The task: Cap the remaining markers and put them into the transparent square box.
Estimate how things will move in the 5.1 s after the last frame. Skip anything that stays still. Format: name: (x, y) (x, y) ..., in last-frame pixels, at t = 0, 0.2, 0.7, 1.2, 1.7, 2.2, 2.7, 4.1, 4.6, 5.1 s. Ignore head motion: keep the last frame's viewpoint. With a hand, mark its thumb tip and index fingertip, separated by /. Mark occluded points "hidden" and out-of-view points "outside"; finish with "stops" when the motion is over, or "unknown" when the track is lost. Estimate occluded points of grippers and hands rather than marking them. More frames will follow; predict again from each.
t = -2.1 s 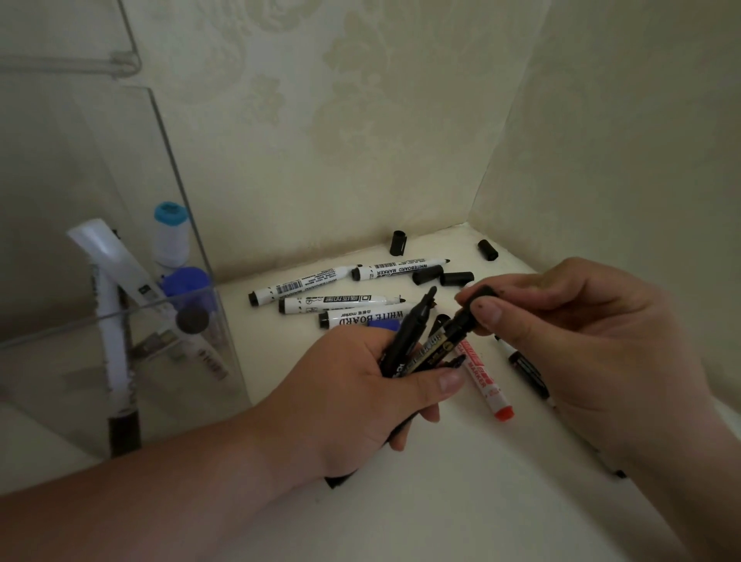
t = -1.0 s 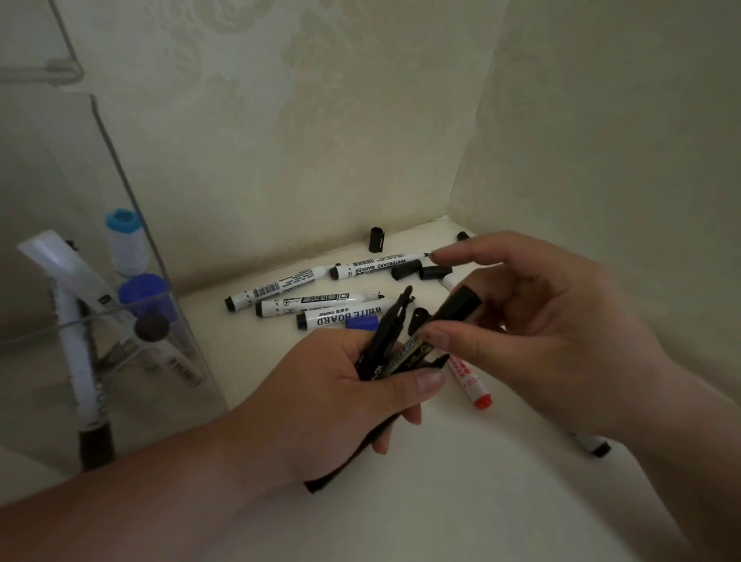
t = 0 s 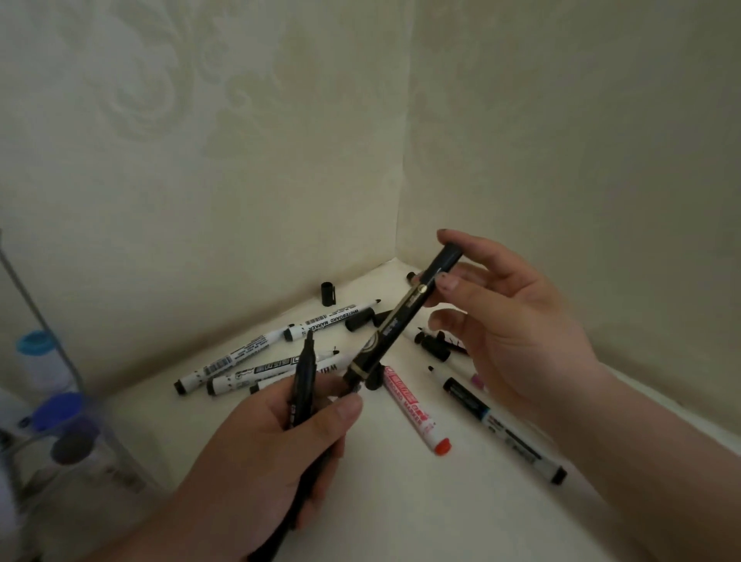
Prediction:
black marker with gold label: (402, 315) (491, 287) (468, 290) (461, 331) stops
thick black marker: (302, 394) (297, 399) (294, 399) (304, 399) (297, 388) (283, 379) (300, 386) (325, 401) (325, 407) (299, 388)
slim black marker: (307, 481) (311, 468) (317, 458) (343, 387) (338, 373) (319, 363) (340, 370) (361, 394) (361, 404) (339, 372)
black marker cap: (359, 319) (359, 319) (359, 319) (359, 319) (359, 319) (344, 280) (362, 324) (371, 319) (369, 344) (451, 236)
left hand: (360, 414)/(361, 407) (378, 408)/(358, 392) (340, 423)/(352, 366) (357, 414)/(365, 386) (337, 382)/(337, 373) (319, 372)/(320, 373) (334, 389)/(348, 387) (358, 404)/(377, 396) (366, 418)/(371, 434) (343, 384)/(345, 398)
right hand: (438, 286)/(434, 241) (509, 248)/(497, 215) (468, 291)/(464, 284) (413, 279)/(411, 278) (390, 260)/(386, 260) (337, 283)/(330, 264) (369, 347)/(358, 322) (369, 322)/(368, 295) (356, 372)/(365, 334) (435, 235)/(450, 215)

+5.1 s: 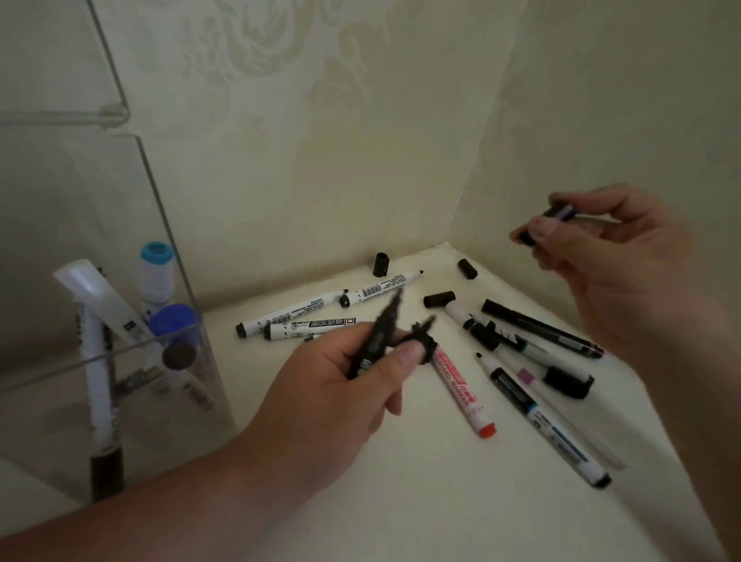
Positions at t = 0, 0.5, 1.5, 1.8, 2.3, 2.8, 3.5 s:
thick black marker: (373, 345) (347, 344) (368, 355) (356, 354) (348, 360) (402, 365) (405, 369)
slim black marker: (415, 337) (380, 355) (397, 351) (422, 356) (414, 372) (437, 388) (432, 392)
black marker cap: (545, 224) (469, 338) (468, 345) stops
black marker cap: (439, 299) (439, 299) (440, 287) (468, 315) (449, 346) (451, 296) (430, 326)
left hand: (420, 348)/(414, 364) (415, 338)/(413, 328) (422, 363)/(425, 331) (429, 376)/(435, 361) (435, 389)/(430, 386) (456, 395)/(439, 394) (454, 397)/(444, 410)
right hand: (537, 218)/(551, 202) (459, 351)/(454, 324) (435, 276)/(428, 270) (470, 309)/(466, 309) (445, 365)/(431, 356) (455, 288)/(454, 257) (406, 359)/(416, 303)

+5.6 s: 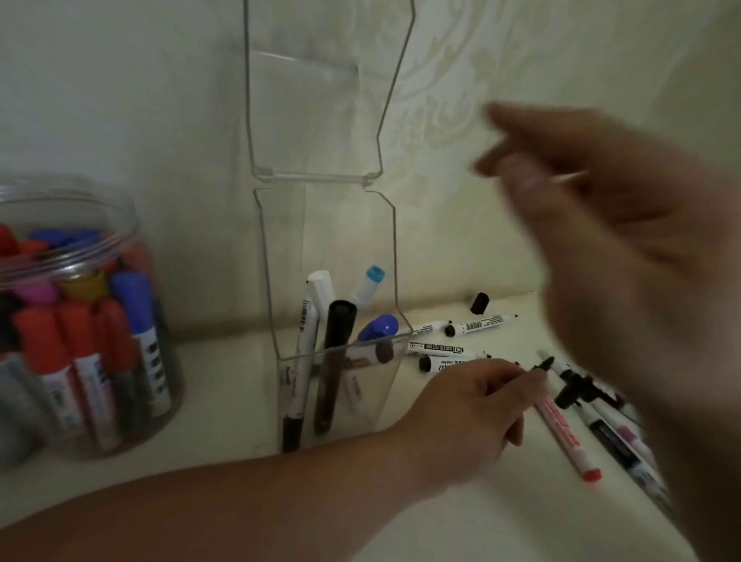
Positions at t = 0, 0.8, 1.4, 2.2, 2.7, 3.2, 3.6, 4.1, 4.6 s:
slim black marker: (542, 367) (527, 386) (573, 386) (543, 407) (540, 402) (510, 411) (518, 417) (504, 417) (504, 421)
black marker cap: hidden (554, 314) (623, 366) (585, 396) (578, 392) (642, 352) (635, 365) (625, 381) (616, 396)
left hand: (535, 380)/(545, 424) (523, 370)/(545, 361) (565, 401)/(577, 385) (567, 417)/(587, 396) (572, 413)/(580, 399) (502, 408)/(505, 396) (515, 425)/(517, 397) (487, 418)/(503, 401) (481, 418)/(500, 412)
right hand: (517, 159)/(496, 110) (560, 315)/(551, 305) (635, 380)/(622, 364) (592, 403)/(569, 381) (595, 394)/(569, 388) (645, 340)/(646, 346) (630, 350)/(644, 367) (633, 361)/(638, 358) (593, 402)/(604, 392)

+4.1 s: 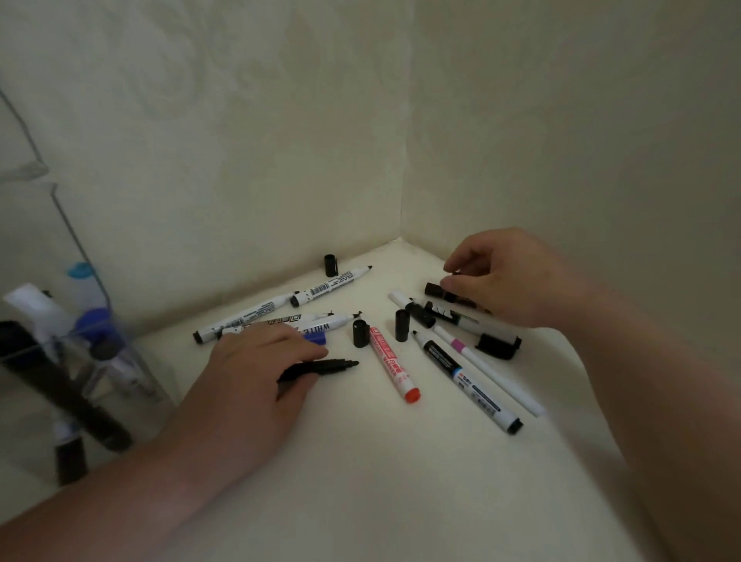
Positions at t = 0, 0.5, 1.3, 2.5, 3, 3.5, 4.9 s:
black marker cap: (402, 324) (402, 324) (402, 324) (382, 306) (392, 267) (397, 262) (343, 290)
black marker cap: (432, 298) (427, 314) (422, 322) stops
white marker with large WHITE BOARD lettering: (310, 328) (310, 328) (310, 328) (310, 328) (316, 324) (326, 324) (340, 339)
white whiteboard marker with black tip: (276, 323) (276, 323) (276, 323) (276, 323) (310, 315) (317, 308) (264, 314)
white marker with black and blue label: (467, 382) (467, 382) (461, 383) (433, 396) stops
left hand: (309, 374)/(325, 353) (303, 377)/(319, 365) (307, 374)/(326, 360) (264, 342)/(256, 313) (299, 315)/(305, 305) (292, 343)/(301, 332) (350, 313)/(357, 345)
right hand: (440, 277)/(446, 272) (414, 327)/(420, 314) (439, 364)/(471, 377) (376, 307)/(373, 300) (392, 278)/(379, 251) (401, 263)/(400, 249) (362, 292)/(366, 278)

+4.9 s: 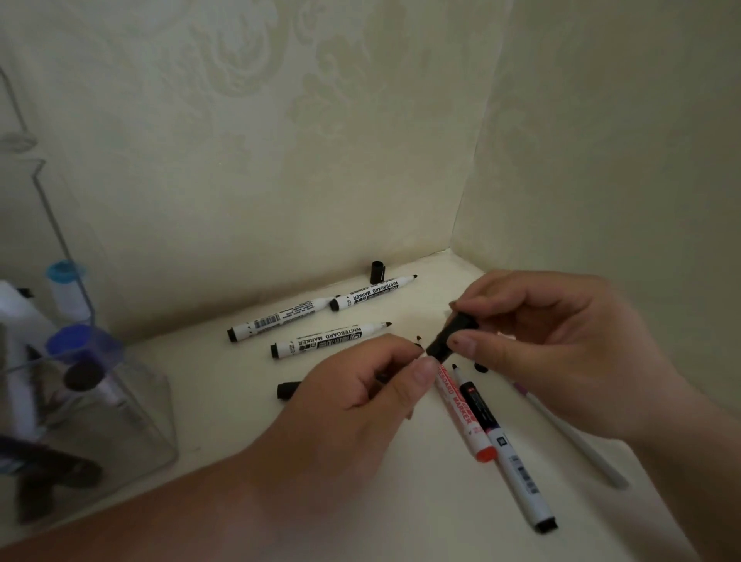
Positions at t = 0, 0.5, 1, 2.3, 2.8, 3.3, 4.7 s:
black marker cap: (452, 336) (495, 288) (448, 334) stops
white marker with large WHITE BOARD lettering: (399, 369) (404, 401) (396, 368) (290, 294) (292, 292) (371, 377) (361, 385)
white whiteboard marker with black tip: (330, 338) (330, 338) hidden (299, 273) (298, 267) (389, 359) (384, 380)
white whiteboard marker with black tip: (372, 292) (372, 292) (372, 292) (375, 286) (405, 269) (424, 350) (401, 378)
white whiteboard marker with black tip: (280, 317) (280, 317) (280, 317) (280, 317) (280, 317) (280, 317) (420, 386)
left hand: (433, 352)/(436, 390) (448, 401)/(432, 427) (410, 374)/(381, 385) (326, 292)/(325, 285) (332, 270)/(341, 267) (426, 394)/(416, 346) (454, 426)/(433, 407)
right hand: (455, 331)/(458, 313) (493, 283)/(508, 272) (442, 334)/(436, 317) (392, 285)/(371, 280) (392, 261)/(404, 257) (378, 223)/(390, 221) (429, 380)/(437, 353)

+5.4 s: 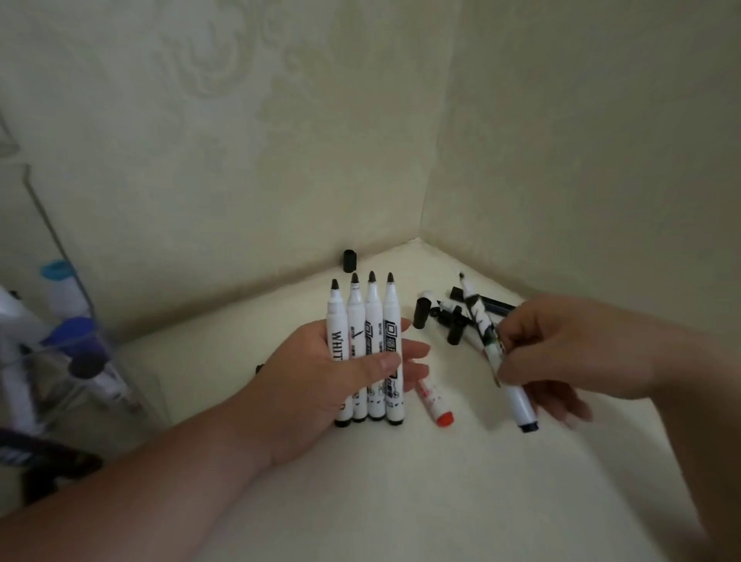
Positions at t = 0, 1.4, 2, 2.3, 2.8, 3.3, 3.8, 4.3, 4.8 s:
black marker cap: (456, 329) (461, 320) (446, 295) (425, 300) (445, 293) (420, 307) (408, 322) (390, 319) (387, 314)
white marker with large WHITE BOARD lettering: (339, 351) (331, 362) (311, 381) (318, 383) (315, 381) (315, 381) (320, 380) (307, 377) (310, 375)
white whiteboard marker with black tip: (358, 348) (351, 358) (331, 372) (340, 371) (338, 369) (340, 371) (346, 372) (330, 364) (333, 363)
white whiteboard marker with black tip: (375, 345) (370, 360) (350, 373) (356, 378) (355, 375) (359, 379) (364, 382) (351, 375) (353, 376)
white whiteboard marker with black tip: (393, 350) (387, 367) (371, 380) (374, 389) (372, 386) (375, 391) (376, 398) (361, 393) (367, 394)
white marker with black and blue label: (498, 353) (469, 405) stops
left hand: (393, 350)/(411, 328) (407, 380)/(402, 359) (377, 387)/(389, 386) (375, 396)/(385, 394) (384, 391)/(392, 379) (382, 404)/(391, 387) (391, 406)/(391, 405) (379, 397)/(380, 397) (380, 400)/(388, 389)
right hand: (503, 385)/(523, 394) (447, 325)/(444, 312) (433, 317)/(435, 291) (412, 287)/(415, 288) (443, 275)/(434, 280) (437, 305)/(416, 289) (417, 318)/(414, 299) (394, 354)/(390, 314) (387, 334)/(391, 301)

